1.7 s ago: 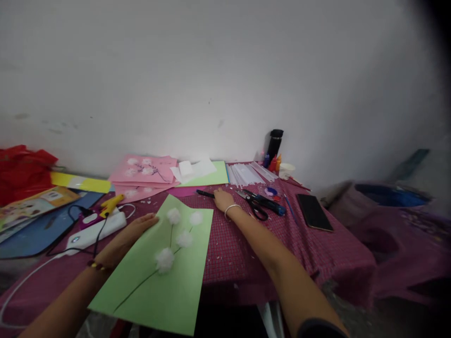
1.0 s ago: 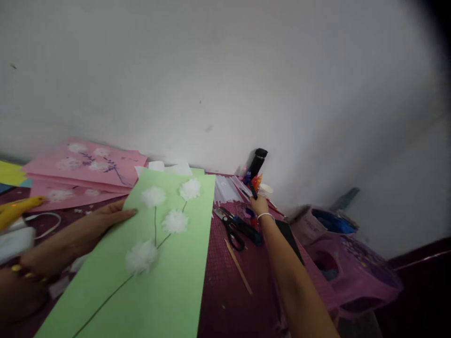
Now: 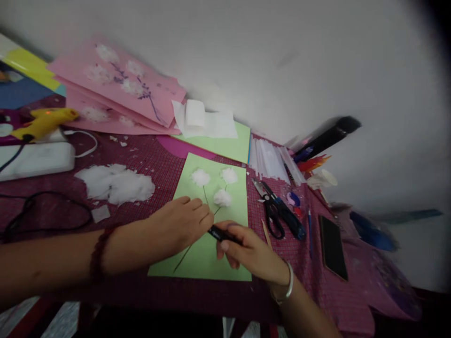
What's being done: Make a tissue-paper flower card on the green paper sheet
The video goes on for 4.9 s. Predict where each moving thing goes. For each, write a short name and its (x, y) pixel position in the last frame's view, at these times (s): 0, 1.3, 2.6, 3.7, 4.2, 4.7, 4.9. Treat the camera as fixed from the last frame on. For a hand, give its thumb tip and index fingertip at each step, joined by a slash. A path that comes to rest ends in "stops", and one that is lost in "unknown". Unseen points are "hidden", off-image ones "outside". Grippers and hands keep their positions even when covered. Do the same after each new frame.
black marker with blue end: (222, 235) (224, 219) hidden (190, 254) (187, 218) (225, 248) (224, 245)
left hand: (201, 223)/(207, 224) (225, 225)/(227, 215) unknown
right hand: (219, 246)/(213, 240) (235, 243)/(228, 218) (219, 243)/(222, 247) (212, 257)/(212, 263) (233, 237)/(232, 247) (232, 238)/(227, 242) (232, 244)/(228, 248)

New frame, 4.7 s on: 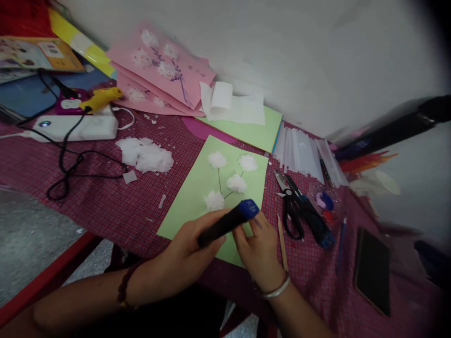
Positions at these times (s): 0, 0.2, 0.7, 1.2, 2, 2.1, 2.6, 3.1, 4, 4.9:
black marker with blue end: (227, 223) (225, 220) (222, 199) (219, 196) (219, 200) (217, 200) (212, 204) (214, 207) (220, 203) (213, 211)
left hand: (227, 235)/(238, 212) (227, 225)/(235, 216) (235, 224)/(234, 219) (234, 220)/(230, 222) (230, 230)/(228, 228) (228, 229)/(225, 227) (227, 232)/(223, 230) (227, 234)/(213, 241) (229, 231)/(215, 240) (220, 239)/(206, 249)
right hand: (237, 218)/(231, 221) (235, 223)/(231, 225) (231, 229)/(229, 233) (231, 229)/(227, 232) (230, 232)/(227, 238) (227, 233)/(224, 236) (227, 238)/(225, 248) (227, 238)/(223, 250) (230, 234)/(223, 236) (224, 243)/(219, 250)

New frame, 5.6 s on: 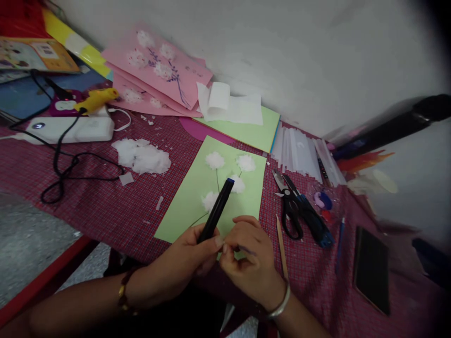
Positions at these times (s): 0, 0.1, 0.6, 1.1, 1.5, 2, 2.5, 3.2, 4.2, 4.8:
black marker with blue end: (216, 210) (217, 211) (214, 210) (238, 227) (241, 228) (246, 258) (251, 227) (246, 224) (273, 204) (258, 220)
black marker cap: hidden hidden hidden hidden (211, 260) (194, 242) (211, 215) hidden (209, 197) (218, 214)
left hand: (226, 238)/(215, 249) (226, 238)/(215, 249) (223, 241)/(221, 244) (224, 240)/(224, 266) (221, 240)/(228, 274) (198, 255)/(188, 255) (214, 218)/(207, 213) (213, 226)/(203, 224) (211, 201)/(200, 200) (217, 220)/(209, 213)
right hand: (229, 243)/(227, 256) (229, 243)/(227, 256) (237, 226)/(231, 230) (236, 227)/(227, 225) (253, 210)/(241, 214) (219, 271)/(213, 273) (248, 224)/(239, 227) (242, 216)/(233, 223) (283, 201)/(276, 200) (250, 214)/(243, 214)

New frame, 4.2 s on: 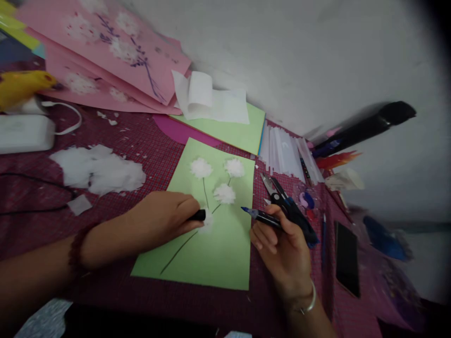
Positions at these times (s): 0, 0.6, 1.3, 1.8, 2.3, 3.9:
black marker with blue end: (271, 221) (258, 245) (250, 240) (262, 242) (259, 236) (215, 287)
black marker cap: (198, 215) (210, 234) (213, 239) (213, 248) (207, 236) hidden
left hand: (201, 221)/(187, 219) (210, 242)/(200, 233) (216, 248)/(198, 241) (222, 259)/(219, 252) (220, 242)/(214, 251) (188, 292)/(181, 286)
right hand: (281, 217)/(274, 217) (248, 238)/(240, 238) (238, 234)/(235, 240) (259, 239)/(241, 246) (246, 238)/(233, 230) (208, 306)/(210, 301)

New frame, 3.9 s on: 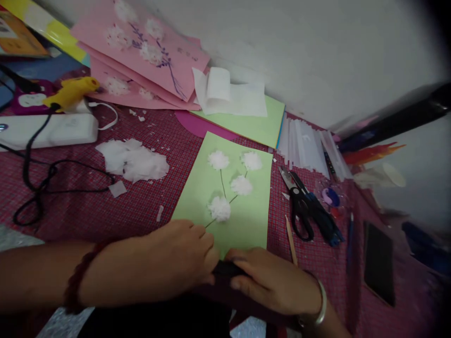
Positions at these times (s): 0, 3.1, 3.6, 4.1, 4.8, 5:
black marker with blue end: (231, 269) (392, 220) (389, 221) (347, 206) (280, 184) (278, 183)
black marker cap: hidden hidden hidden (193, 192) (195, 206) (195, 207)
right hand: (225, 285)/(226, 283) (389, 212)/(382, 216) (386, 213)/(382, 217) unknown

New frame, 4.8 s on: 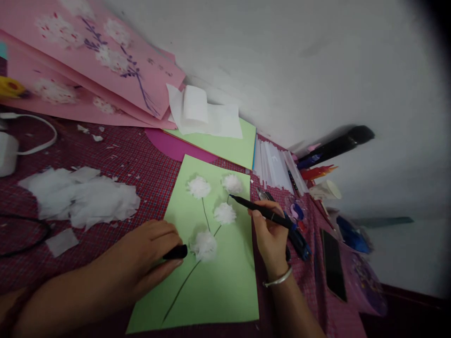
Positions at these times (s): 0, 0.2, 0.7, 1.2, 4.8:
black marker with blue end: (262, 211) (260, 211) (259, 210) (263, 214) (275, 205)
right hand: (255, 210)/(256, 206) (253, 210)/(254, 206) (251, 209)/(253, 205) (254, 212)/(255, 208) (275, 203)/(271, 201)

